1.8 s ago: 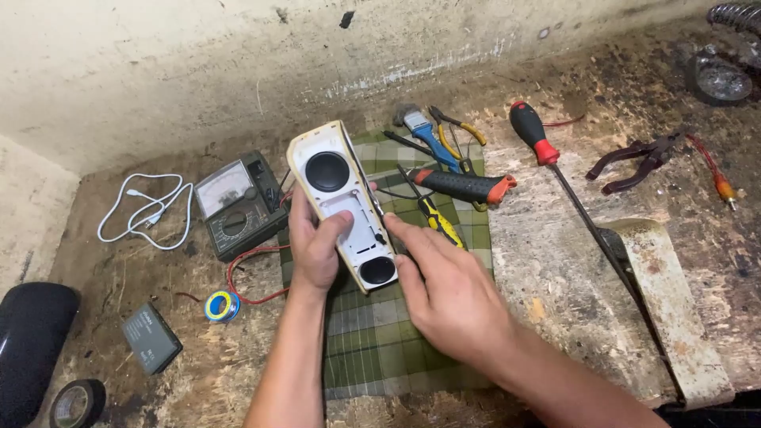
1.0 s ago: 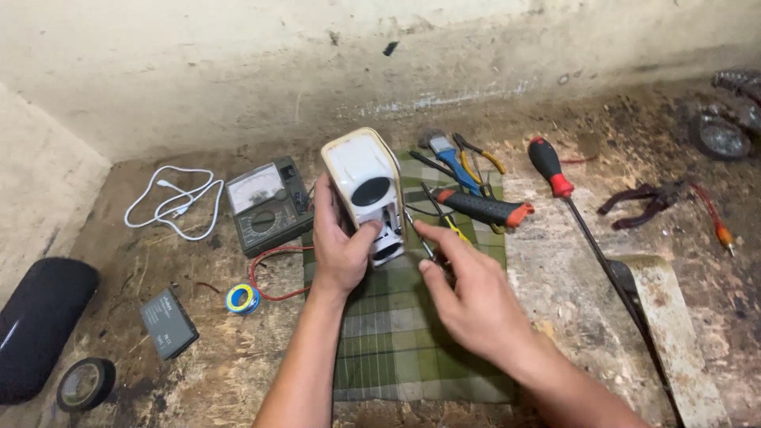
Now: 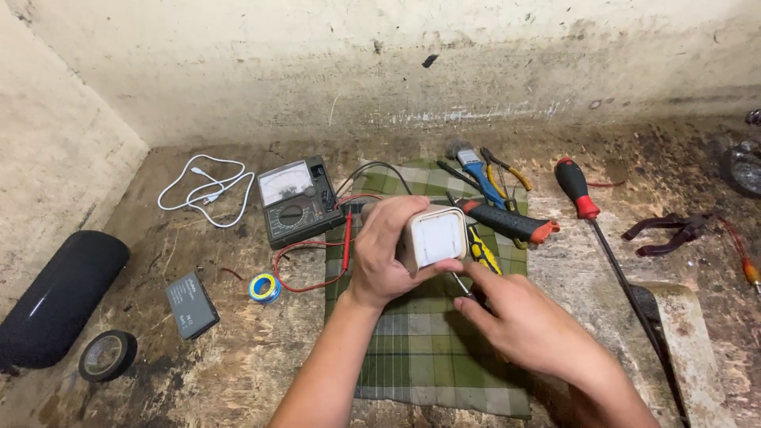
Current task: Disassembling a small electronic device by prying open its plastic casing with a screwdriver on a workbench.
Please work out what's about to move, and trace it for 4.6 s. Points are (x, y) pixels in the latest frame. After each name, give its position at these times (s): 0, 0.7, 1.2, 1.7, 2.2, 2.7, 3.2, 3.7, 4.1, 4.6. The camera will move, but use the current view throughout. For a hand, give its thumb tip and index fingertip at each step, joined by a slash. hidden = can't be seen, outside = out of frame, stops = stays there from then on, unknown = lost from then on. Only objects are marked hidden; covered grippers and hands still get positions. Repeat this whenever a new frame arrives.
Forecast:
beige and white portable speaker: (428, 238) (399, 219) (406, 230) (414, 230) (390, 225) (389, 226) (398, 228) (399, 228) (398, 230) (396, 223)
thin metal screwdriver: (465, 290) (480, 239) (452, 232) (462, 234) (424, 216) (417, 214) (430, 223) (435, 227) (446, 230) (468, 277)
left hand: (461, 272)/(423, 206) (420, 229)/(382, 176) (429, 234)/(401, 191) (439, 234)/(413, 190) (414, 226)/(383, 187) (413, 225)/(385, 188) (425, 234)/(397, 195) (427, 234)/(405, 199) (438, 239)/(417, 206) (443, 256)/(423, 199)
right hand: (457, 305)/(449, 268) (496, 265)/(486, 217) (482, 269)/(467, 236) (491, 274)/(475, 240) (473, 251)/(448, 219) (448, 243)/(443, 220) (481, 261)/(446, 220) (488, 261)/(455, 225) (472, 247)/(467, 238) (474, 310)/(473, 286)

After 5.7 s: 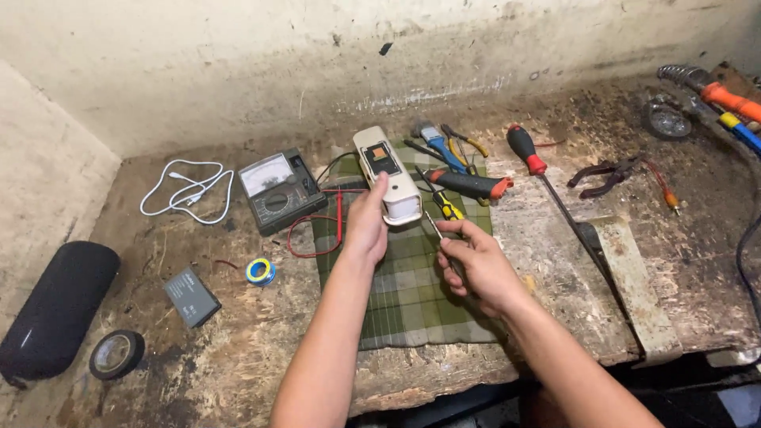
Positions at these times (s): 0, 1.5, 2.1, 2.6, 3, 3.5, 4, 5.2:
thin metal screwdriver: (440, 235) (435, 229) (440, 239) (438, 233) (445, 235) (450, 233) (447, 224) (437, 220)
left hand: (389, 171)/(389, 179) (415, 194)/(377, 183) (412, 194)/(372, 181) (428, 218)/(391, 191) (428, 220)/(395, 190) (431, 220)/(397, 190) (434, 215)/(402, 190) (424, 211)/(391, 191)
right hand: (444, 241)/(438, 228) (438, 238)/(431, 221) (445, 255)/(435, 229) (447, 248)/(432, 222) (456, 253)/(440, 227) (455, 252)/(440, 228) (465, 244)/(448, 226) (463, 245)/(442, 220)

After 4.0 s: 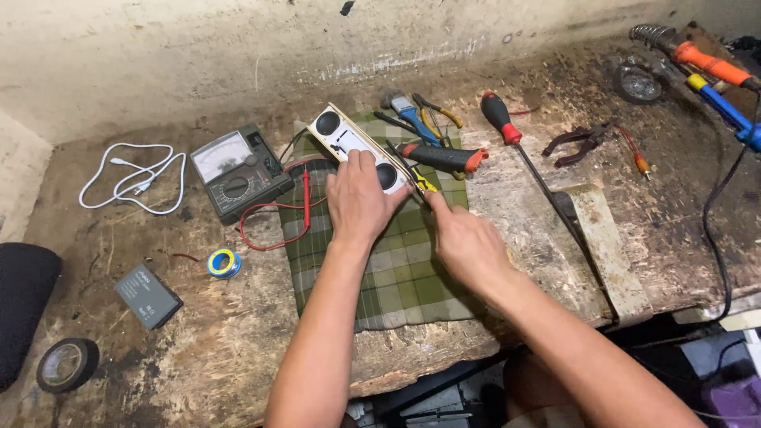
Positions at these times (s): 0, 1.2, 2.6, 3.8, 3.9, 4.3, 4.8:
beige and white portable speaker: (358, 150) (346, 150) (334, 150) (325, 140) stops
thin metal screwdriver: (423, 200) (412, 196) (392, 224) (353, 216) stops
yellow and black screwdriver: (421, 181) (421, 181) (421, 181) (371, 199) (366, 200) (365, 203) (380, 216)
left hand: (409, 191)/(373, 166) (398, 187)/(362, 167) (374, 195)/(344, 161) (363, 231)/(359, 240) (360, 234)/(356, 243) (358, 229)/(355, 239) (352, 234)/(351, 247)
right hand: (443, 220)/(424, 201) (440, 221)/(417, 196) (403, 242)/(395, 212) (385, 197)/(357, 189) (395, 206)/(371, 192) (388, 208)/(366, 193) (399, 216)/(382, 201)

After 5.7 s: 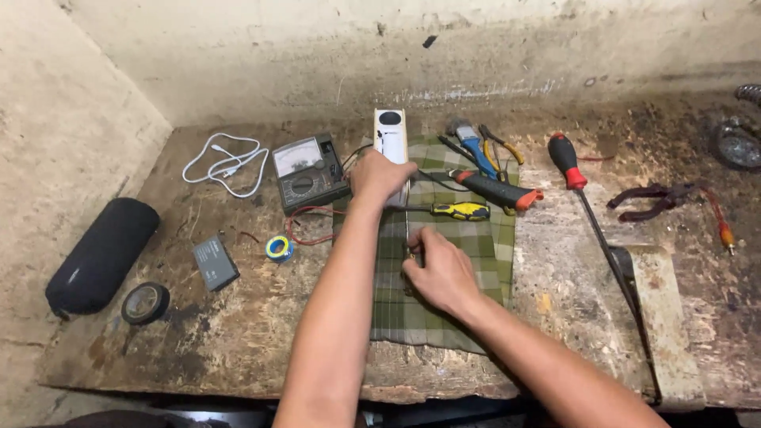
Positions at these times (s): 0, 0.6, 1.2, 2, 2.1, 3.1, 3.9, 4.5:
beige and white portable speaker: (391, 152) (360, 129) (365, 134) (361, 150) (364, 152) (376, 158) (382, 158) (382, 160)
thin metal screwdriver: (409, 235) (426, 207) (437, 206) (431, 210) (436, 208) (437, 206) (444, 206) (444, 202)
left hand: (414, 168)/(377, 159) (351, 135)/(352, 140) (368, 135)/(360, 135) (339, 142)/(365, 139) (340, 140)/(366, 136) (358, 150)/(380, 145) (366, 153)/(385, 152) (369, 154)/(390, 155)
right hand: (409, 265)/(410, 248) (432, 224)/(423, 197) (442, 220)/(432, 195) (442, 228)/(432, 196) (443, 226)/(435, 196) (444, 220)/(432, 193) stops

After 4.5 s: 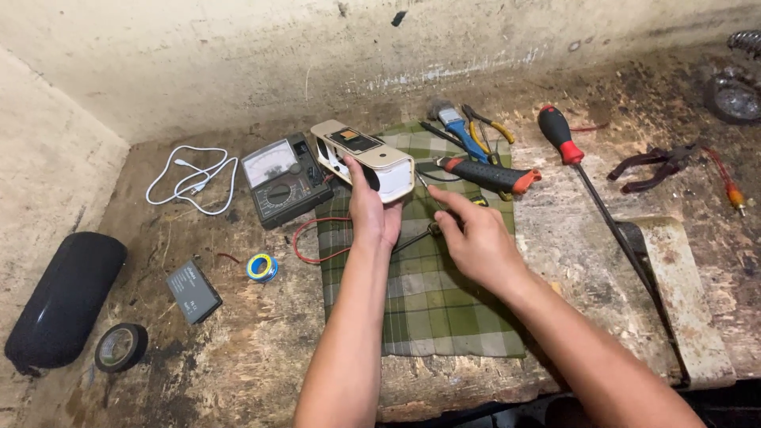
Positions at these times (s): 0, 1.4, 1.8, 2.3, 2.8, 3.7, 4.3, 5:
beige and white portable speaker: (361, 160) (346, 151) (346, 146) (349, 139) (341, 144) (321, 147) (312, 148) (336, 151)
thin metal screwdriver: (436, 200) (411, 186) (415, 196) (432, 201) (413, 194) (397, 223) (397, 214) (421, 214)
left hand: (346, 156)/(370, 152) (326, 153)/(365, 143) (316, 156)/(377, 144) (334, 152)/(368, 137) (311, 157)/(370, 137) (276, 163)/(344, 136) (280, 164)/(336, 142) (304, 151)/(337, 145)
right hand: (443, 215)/(427, 190) (417, 207)/(405, 182) (417, 207)/(409, 183) (433, 204)/(423, 186) (415, 204)/(402, 176) (405, 236)/(389, 210) (408, 224)/(393, 201) (432, 220)/(413, 206)

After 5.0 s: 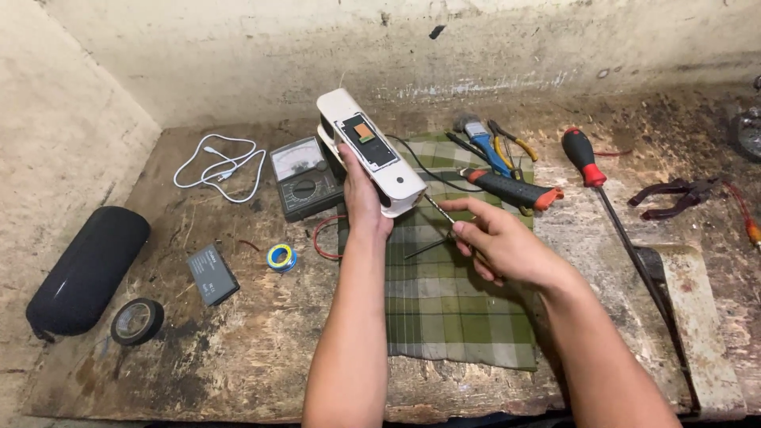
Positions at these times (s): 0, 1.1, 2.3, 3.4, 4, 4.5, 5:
beige and white portable speaker: (370, 151) (356, 160) (356, 156) (369, 152) (371, 150) (370, 149) (385, 147)
thin metal screwdriver: (448, 219) (419, 207) (425, 203) (442, 215) (446, 217) (446, 222) (456, 227)
left hand: (340, 147)/(370, 146) (340, 151)/(345, 158) (363, 142)/(340, 154) (345, 144)/(353, 134) (349, 144)/(350, 135) (344, 147)/(345, 138) (366, 150)/(361, 136)
right hand: (459, 225)/(441, 210) (435, 230)/(418, 207) (439, 230)/(424, 205) (454, 222)/(437, 206) (457, 224)/(440, 209) (458, 232)/(440, 217) (470, 239)/(452, 229)

